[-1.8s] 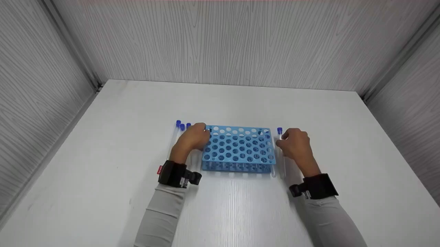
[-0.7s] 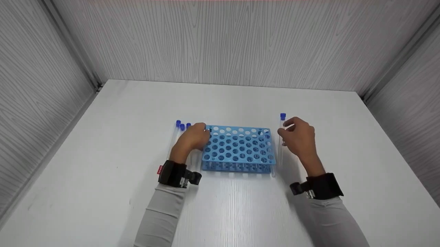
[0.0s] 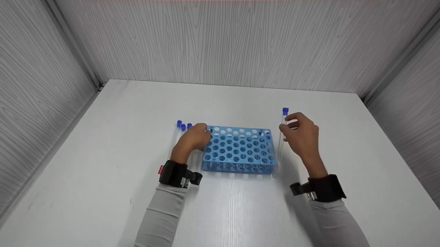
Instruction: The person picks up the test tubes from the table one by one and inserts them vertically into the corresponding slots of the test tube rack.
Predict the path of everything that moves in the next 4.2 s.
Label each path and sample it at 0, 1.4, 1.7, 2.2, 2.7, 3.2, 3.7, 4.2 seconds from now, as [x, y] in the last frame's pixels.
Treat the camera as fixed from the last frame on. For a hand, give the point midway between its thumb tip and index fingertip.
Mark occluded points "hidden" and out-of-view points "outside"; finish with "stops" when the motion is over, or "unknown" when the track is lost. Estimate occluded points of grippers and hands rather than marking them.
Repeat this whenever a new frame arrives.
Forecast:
clear test tube with blue cap: [282, 134] [286, 123] [287, 121] [285, 120] [282, 120] [280, 121] [276, 124] [274, 126]
right hand: [281, 118] [288, 110] [289, 108] [288, 108] [284, 108] [282, 109] [278, 113] [276, 115]

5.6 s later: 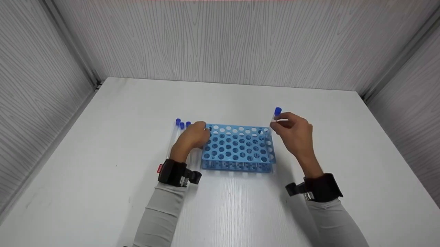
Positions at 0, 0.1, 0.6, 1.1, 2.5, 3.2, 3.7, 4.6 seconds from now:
right hand: [270, 118] [270, 118] [269, 119] [269, 119] [270, 122] [273, 122] [275, 124] [272, 129]

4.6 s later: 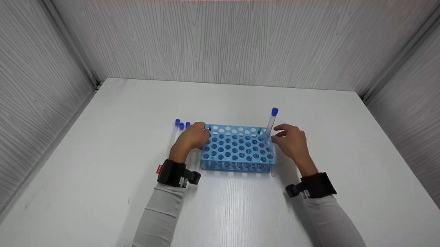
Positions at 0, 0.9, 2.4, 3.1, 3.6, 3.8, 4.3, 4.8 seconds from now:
right hand: [271, 130] [269, 133] [270, 136] [270, 138] stops

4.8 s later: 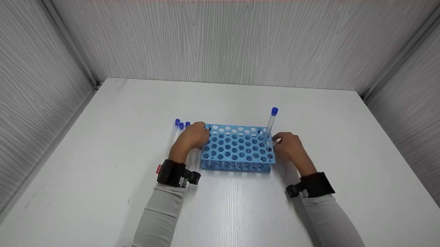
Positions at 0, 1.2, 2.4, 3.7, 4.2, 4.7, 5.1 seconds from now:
clear test tube with blue cap: [276, 155] [277, 155] [278, 154] [279, 148] [279, 143] [279, 139] [279, 137]
right hand: [272, 140] [272, 140] [271, 139] [273, 136] [276, 131] [277, 128] [277, 126]

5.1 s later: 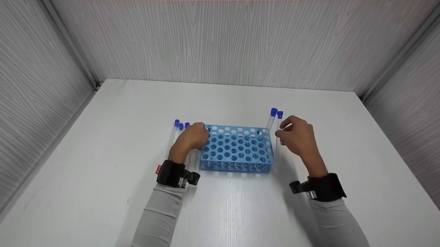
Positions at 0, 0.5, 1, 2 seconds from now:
clear test tube with blue cap: [278, 137] [279, 133] [280, 129] [281, 125]
right hand: [276, 127] [278, 122] [279, 118] [282, 113]

